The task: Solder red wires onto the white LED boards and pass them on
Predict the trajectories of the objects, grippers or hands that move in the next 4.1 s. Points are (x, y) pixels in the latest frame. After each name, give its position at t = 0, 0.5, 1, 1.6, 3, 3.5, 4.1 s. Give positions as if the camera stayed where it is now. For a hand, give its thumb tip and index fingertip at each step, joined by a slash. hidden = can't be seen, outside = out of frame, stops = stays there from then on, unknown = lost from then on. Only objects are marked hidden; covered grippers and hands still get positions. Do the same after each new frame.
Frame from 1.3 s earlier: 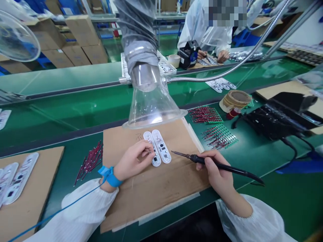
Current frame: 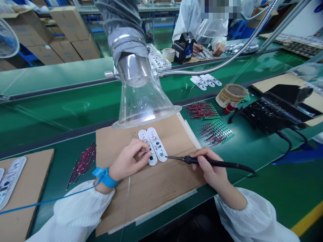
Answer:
black soldering iron: (208, 162) (204, 164) (205, 164) (198, 165) (193, 167) (192, 167) (198, 160)
thin solder wire: (130, 183) (129, 184) (128, 185) (123, 184) (123, 187) (123, 187) (125, 182)
left hand: (149, 152)/(148, 155) (149, 153)/(147, 157) (147, 153)/(145, 156) (142, 152)/(141, 155) (143, 155)/(143, 159) (141, 156)/(140, 160) (138, 142)/(137, 143)
right hand: (197, 155)/(191, 159) (192, 158)/(188, 161) (194, 158)/(189, 160) (185, 158)/(181, 162) (180, 162)/(177, 163) (179, 165)/(174, 165) (189, 154)/(182, 154)

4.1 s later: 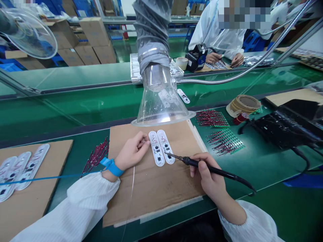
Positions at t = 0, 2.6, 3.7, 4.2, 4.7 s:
black soldering iron: (207, 167) (213, 141) (211, 140) (216, 138) (212, 137)
white oval LED board: hidden (145, 115) (165, 153) stops
white oval LED board: hidden (127, 115) (143, 146) (144, 150) (144, 150)
white oval LED board: (186, 96) (186, 96) (186, 96) (121, 100) (135, 144)
left hand: (148, 142)/(146, 144) (139, 101)/(134, 100) (140, 141)/(135, 145) (125, 108)/(120, 108) (128, 116)/(122, 119)
right hand: (198, 159)/(191, 159) (205, 132)/(195, 130) (202, 133)/(195, 130) (205, 129)/(199, 127) (202, 131)/(196, 129)

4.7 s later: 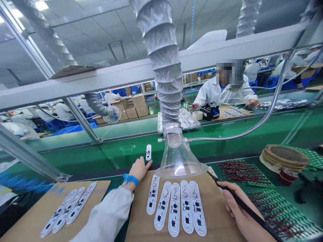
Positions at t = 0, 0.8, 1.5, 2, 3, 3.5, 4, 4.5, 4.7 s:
black soldering iron: (239, 201) (232, 219) (227, 218) (211, 228) (229, 217) (226, 217) (228, 216) (221, 218) (222, 219)
white oval LED board: (197, 207) (197, 207) (203, 206) (199, 195) (193, 198) stops
white oval LED board: (163, 205) (163, 205) (163, 205) (174, 209) stops
white oval LED board: (153, 194) (153, 194) (153, 194) (163, 200) (163, 206) stops
white oval LED board: (149, 152) (147, 195) (155, 211) stops
left hand: (150, 163)/(145, 166) (151, 191)/(144, 199) (156, 201)/(153, 211) (175, 216)/(169, 231) (149, 192)/(147, 196) (150, 194)/(148, 198) stops
right hand: (224, 189)/(218, 186) (211, 203)/(206, 201) (207, 206)/(203, 194) (193, 211)/(195, 223) (211, 204)/(214, 211) (207, 205)/(209, 210) (211, 204)/(212, 209) (204, 208)/(205, 211) (204, 209)/(205, 211)

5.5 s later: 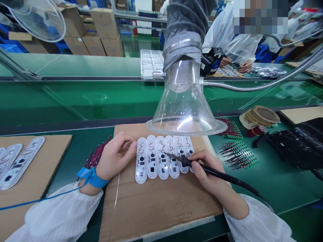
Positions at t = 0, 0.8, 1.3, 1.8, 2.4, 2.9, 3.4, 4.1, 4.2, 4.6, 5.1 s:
black soldering iron: (207, 169) (206, 171) (202, 170) (202, 171) (194, 168) (195, 169) (190, 169) (188, 170) (185, 170) stops
thin solder wire: (118, 188) (117, 190) (118, 190) (114, 190) (114, 189) (114, 190) (114, 191) stops
right hand: (189, 161)/(188, 160) (189, 162)/(187, 161) (185, 160)/(183, 162) (185, 162)/(184, 162) (178, 160)/(177, 160) (180, 159)/(179, 160) (173, 160)/(173, 161) (173, 161)/(172, 162) (170, 162)/(169, 163) stops

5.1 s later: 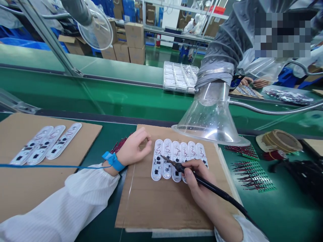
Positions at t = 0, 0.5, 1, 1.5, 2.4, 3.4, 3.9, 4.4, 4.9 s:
black soldering iron: (199, 178) (194, 178) (208, 182) (237, 211) (229, 212) (238, 217) (247, 224) (245, 223) (241, 223)
thin solder wire: (131, 183) (131, 183) (133, 183) (147, 198) (154, 225) (141, 187) stops
left hand: (148, 141)/(148, 145) (150, 142)/(149, 146) (149, 138)/(148, 142) (166, 161)/(169, 165) (179, 190)/(183, 197) (156, 151)/(157, 153) (156, 155)/(157, 156) stops
right hand: (185, 167)/(183, 168) (178, 167)/(176, 167) (193, 168)/(189, 168) (220, 196)/(215, 191) (214, 200)/(203, 188) (218, 199)/(226, 190) (227, 207)/(223, 205) (221, 206)/(220, 204) (219, 207)/(218, 204)

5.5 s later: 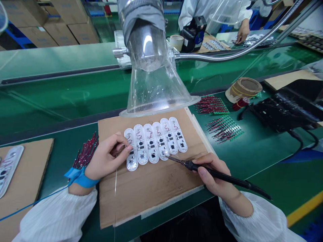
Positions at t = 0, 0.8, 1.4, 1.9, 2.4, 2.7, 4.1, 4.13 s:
right hand: (196, 168)/(194, 165) (193, 169)/(191, 164) (194, 168)/(192, 163) (197, 164)/(195, 159) (196, 163)/(194, 158) (199, 163)/(196, 157) (201, 162)/(198, 161) (201, 162)/(198, 161)

